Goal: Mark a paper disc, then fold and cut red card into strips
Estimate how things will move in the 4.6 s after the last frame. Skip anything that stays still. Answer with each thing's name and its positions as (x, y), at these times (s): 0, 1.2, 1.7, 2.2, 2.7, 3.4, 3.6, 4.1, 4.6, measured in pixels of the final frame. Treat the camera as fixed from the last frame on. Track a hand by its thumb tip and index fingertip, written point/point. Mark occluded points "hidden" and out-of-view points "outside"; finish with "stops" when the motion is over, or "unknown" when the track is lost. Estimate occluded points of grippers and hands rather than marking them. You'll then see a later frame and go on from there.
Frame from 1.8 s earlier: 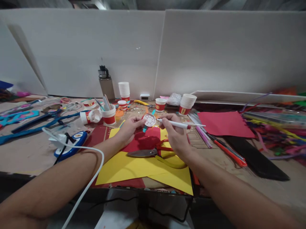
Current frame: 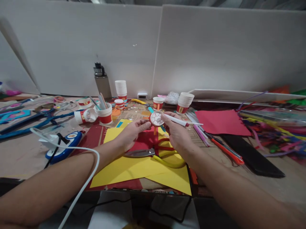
white paper disc with red markings and teal strip: (156, 119) (150, 121) stops
white marker with red end: (175, 120) (169, 127) (169, 127) (168, 127) (169, 127) (168, 127) (169, 128) (173, 127) (169, 121)
left hand: (152, 122)/(153, 122) (147, 119)/(147, 122) (147, 120)/(145, 123) (146, 120)/(144, 122) (147, 120)/(145, 122) (146, 119)/(144, 121) (146, 119)/(145, 122) (147, 120)/(146, 122) (147, 119)/(146, 116)
right hand: (162, 115)/(166, 114) (156, 122)/(156, 122) (157, 122)/(157, 122) (156, 123)/(155, 125) (157, 123)/(157, 124) (157, 123)/(156, 124) (156, 123)/(156, 124) (161, 120)/(160, 120) (158, 118)/(159, 116)

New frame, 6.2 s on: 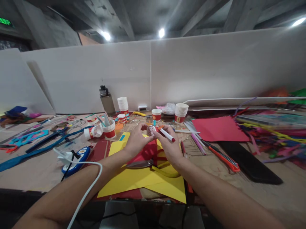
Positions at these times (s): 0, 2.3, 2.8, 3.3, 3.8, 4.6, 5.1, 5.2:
white paper disc with red markings and teal strip: (151, 131) (123, 119) (123, 119) hidden hidden hidden hidden hidden
white marker with red end: (166, 134) (167, 131) (187, 117) (185, 127) (180, 120) (174, 121) (171, 125) (172, 124)
left hand: (156, 135)/(149, 128) (122, 114)/(122, 109) (149, 116)/(151, 113) (126, 121)/(126, 119) (129, 125)/(131, 123) (135, 130)/(136, 132) (153, 157)/(150, 156) (154, 160)/(151, 159)
right hand: (156, 131)/(160, 129) (159, 129)/(159, 126) (179, 115)/(177, 113) (181, 132)/(181, 127) (182, 115)/(177, 118) (177, 125)/(174, 121) (175, 124)/(173, 124) (174, 124)/(173, 124)

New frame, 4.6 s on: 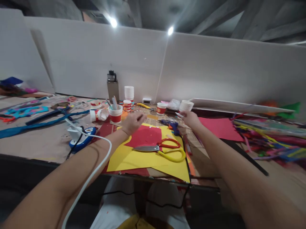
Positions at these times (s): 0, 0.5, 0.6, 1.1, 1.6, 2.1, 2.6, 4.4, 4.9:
white marker with red end: (180, 115) (174, 119) (175, 118) (179, 120) stops
rectangular red card sheet: (221, 128) (221, 128) (221, 128) (221, 128) (221, 128) (221, 128) (221, 128) (223, 124) (184, 91)
left hand: (146, 116)/(146, 119) (165, 140)/(160, 140) (166, 143)/(161, 143) (167, 144)/(162, 144) (154, 132)/(152, 137) (146, 115)/(138, 119) (142, 115)/(137, 116) (150, 122)/(151, 123) (152, 112)/(154, 106)
right hand: (181, 119)/(179, 115) (178, 119)/(176, 119) (178, 119)/(176, 119) (171, 113)/(172, 109) (179, 112)/(179, 112) (180, 115)/(178, 112) (165, 124)/(161, 123) (219, 108)/(218, 111) (197, 81)/(190, 82)

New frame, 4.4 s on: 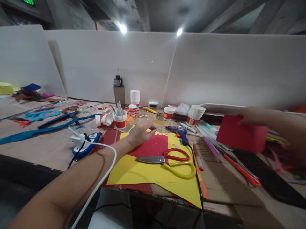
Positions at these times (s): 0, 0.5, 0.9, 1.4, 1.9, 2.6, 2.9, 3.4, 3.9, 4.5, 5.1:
rectangular red card sheet: (241, 134) (197, 97) (176, 135) (162, 126) (160, 126) (158, 124) (154, 116) (164, 117) (170, 113) (172, 112) (165, 118)
left hand: (155, 130)/(156, 131) (157, 121)/(159, 113) (152, 114)/(167, 123) (153, 119)/(153, 117) (156, 122)/(155, 117) (150, 118)/(150, 114) (144, 114)/(148, 113) (144, 112)/(145, 111) (143, 110)/(144, 124) (148, 115)/(146, 120) (148, 116)/(147, 107)
right hand: (237, 116)/(236, 118) (210, 87)/(201, 87) (179, 114)/(176, 113) (171, 129)/(170, 129) (172, 127)/(171, 127) (173, 127)/(173, 127) (167, 130)/(168, 123) (177, 125)/(177, 123) (184, 121)/(183, 118) (186, 122)/(185, 119) (181, 127)/(188, 127)

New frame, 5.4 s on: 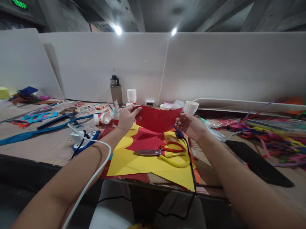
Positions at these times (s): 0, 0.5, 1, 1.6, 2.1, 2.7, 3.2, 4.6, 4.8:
rectangular red card sheet: (158, 119) (161, 118) (162, 118) (162, 119) (160, 114) (158, 114) (159, 108) (165, 107) (161, 109)
left hand: (142, 108)/(141, 109) (139, 103)/(138, 110) (139, 103)/(138, 112) (143, 108)/(140, 114) (141, 107)/(138, 111) (146, 113)/(144, 107) (137, 104)/(139, 101) (149, 115)/(146, 115) (147, 114)/(144, 115)
right hand: (180, 115)/(179, 115) (180, 114)/(181, 115) (181, 113)/(183, 115) (181, 113)/(183, 115) (177, 117)/(178, 114) (179, 115)/(185, 104) (177, 117)/(176, 115) (178, 116)/(180, 117) (176, 118)/(178, 117)

